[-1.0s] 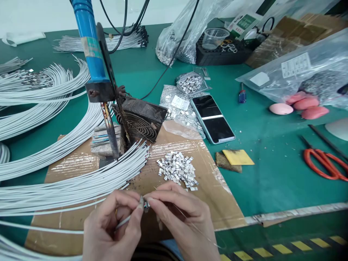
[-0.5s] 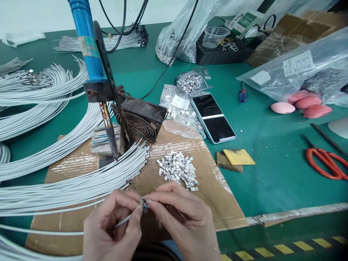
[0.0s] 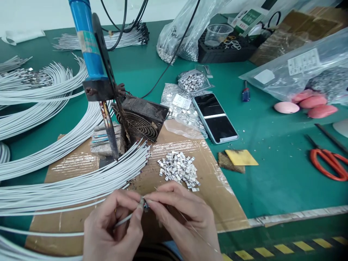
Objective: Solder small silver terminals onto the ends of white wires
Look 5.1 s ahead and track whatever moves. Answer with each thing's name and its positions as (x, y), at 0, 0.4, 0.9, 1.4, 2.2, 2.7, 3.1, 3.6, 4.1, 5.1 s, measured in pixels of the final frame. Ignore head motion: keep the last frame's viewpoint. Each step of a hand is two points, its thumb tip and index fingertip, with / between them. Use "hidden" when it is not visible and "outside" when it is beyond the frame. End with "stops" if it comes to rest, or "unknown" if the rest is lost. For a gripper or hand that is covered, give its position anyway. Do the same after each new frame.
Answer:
white wire: hidden (117, 204) (107, 191) (104, 188) (105, 185) (104, 182) (105, 181) (104, 182) stops
thin solder wire: (188, 221) (170, 198) (151, 197) (147, 194) (146, 191) (144, 186) stops
small silver terminal: (146, 204) (141, 187) (126, 174) (124, 170) (124, 167) (123, 164) stops
right hand: (147, 200)/(142, 196) (170, 183)/(157, 177) (141, 179)/(142, 192) (137, 177)/(138, 190) (134, 173)/(136, 186) (134, 168)/(133, 182) (133, 168)/(134, 180) (133, 166)/(134, 181) (133, 167)/(133, 179) (131, 165)/(131, 178)

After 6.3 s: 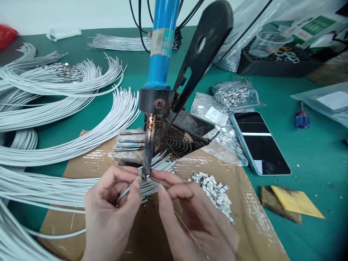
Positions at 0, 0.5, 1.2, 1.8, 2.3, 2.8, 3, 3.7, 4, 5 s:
left hand: (138, 177)/(140, 186) (137, 179)/(139, 187) (137, 177)/(139, 186) (141, 180)/(141, 189) (140, 179)/(141, 187) (142, 182)/(142, 189) (139, 181)/(140, 188) (136, 180)/(139, 187) (138, 182)/(141, 189) (136, 184)/(141, 190)
right hand: (160, 186)/(162, 205) (159, 186)/(160, 203) (159, 186)/(161, 204) (159, 186)/(160, 202) (159, 186)/(159, 198) (159, 184)/(158, 198) (160, 184)/(156, 194) (158, 186)/(156, 198) (158, 185)/(156, 195) (159, 184)/(157, 193)

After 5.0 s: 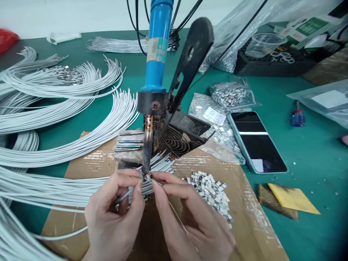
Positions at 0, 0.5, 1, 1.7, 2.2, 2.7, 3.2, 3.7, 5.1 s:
white wire: (124, 196) (124, 198) (126, 231) (135, 258) (153, 256) stops
white wire: hidden hidden hidden hidden (131, 211) outside (135, 232) (133, 230) (132, 231)
thin solder wire: (176, 215) (187, 219) (194, 236) (222, 259) outside outside outside outside (185, 257)
small silver terminal: (148, 177) (147, 178) (151, 202) (166, 228) (174, 236) stops
small silver terminal: hidden hidden hidden (199, 238) (199, 238) (196, 234) (179, 229) (153, 228) (153, 226)
left hand: (137, 183)/(141, 189) (137, 183)/(141, 189) (145, 205)/(141, 213) (156, 234)/(157, 244) (121, 214)/(128, 209) (136, 257)/outside (158, 223)/(156, 242) (155, 220)/(141, 238) (156, 222)/(149, 234)
right hand: (158, 183)/(156, 191) (169, 181)/(167, 186) (158, 190)/(159, 212) (208, 207)/(178, 197) (228, 216)/(209, 219) (199, 228)/(195, 236) (179, 226)/(174, 233) (153, 224)/(144, 223) (153, 221)/(148, 231)

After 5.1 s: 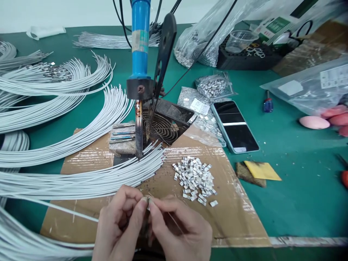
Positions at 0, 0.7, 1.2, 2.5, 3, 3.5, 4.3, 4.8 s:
white wire: (130, 210) (129, 205) (129, 208) (128, 197) (123, 181) (122, 176) (121, 173) (120, 173)
thin solder wire: (177, 224) (191, 220) (194, 216) (187, 198) (174, 194) (169, 189) stops
small silver terminal: (148, 201) (155, 198) (157, 193) (154, 185) (145, 168) (142, 162) (141, 158) (140, 158)
left hand: (151, 197)/(145, 211) (153, 197)/(145, 203) (154, 199)/(144, 205) (148, 190)/(141, 196) (140, 175)/(137, 180) (134, 166)/(133, 173) (132, 162)/(132, 169) (133, 162)/(132, 170)
right hand: (149, 200)/(144, 209) (159, 195)/(155, 200) (160, 190)/(156, 195) (182, 182)/(170, 179) (162, 175)/(163, 191) (157, 171)/(158, 184) (158, 167)/(159, 180) (157, 167)/(158, 181)

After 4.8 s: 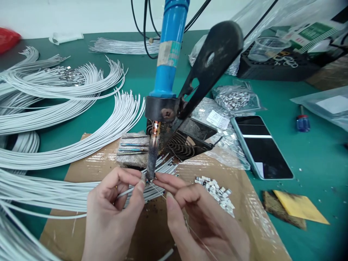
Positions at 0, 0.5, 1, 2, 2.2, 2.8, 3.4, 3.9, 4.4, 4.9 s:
left hand: (141, 180)/(140, 190) (140, 180)/(139, 189) (140, 179)/(140, 189) (140, 180)/(140, 188) (141, 183)/(141, 190) (141, 183)/(141, 191) (141, 180)/(141, 190) (146, 185)/(143, 192) (141, 184)/(141, 193) (139, 183)/(139, 191)
right hand: (169, 192)/(170, 213) (167, 191)/(170, 212) (166, 191)/(169, 211) (164, 191)/(169, 214) (164, 190)/(168, 212) (161, 189)/(166, 211) (161, 189)/(166, 209) (161, 191)/(163, 206) (163, 190)/(160, 203) (164, 189)/(161, 204)

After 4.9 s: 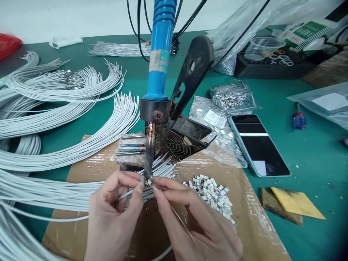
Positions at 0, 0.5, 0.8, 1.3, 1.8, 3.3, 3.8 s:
white wire: (126, 194) (126, 194) (126, 194) (125, 197) (124, 229) (147, 237) (147, 237)
thin solder wire: (180, 220) (180, 221) (181, 221) (181, 225) (235, 238) outside outside
small silver terminal: (150, 181) (150, 181) (150, 182) (149, 182) (153, 209) (165, 232) (165, 232)
small silver terminal: hidden hidden hidden hidden hidden (197, 216) (167, 221)
left hand: (138, 182)/(138, 190) (139, 182)/(139, 190) (138, 182)/(139, 191) (141, 186)/(140, 193) (149, 216)/(141, 222) unknown
right hand: (162, 187)/(158, 201) (162, 187)/(158, 201) (162, 189)/(159, 200) (160, 192)/(157, 206) (249, 213)/(193, 203) (203, 221)/(198, 221) (171, 222)/(163, 220)

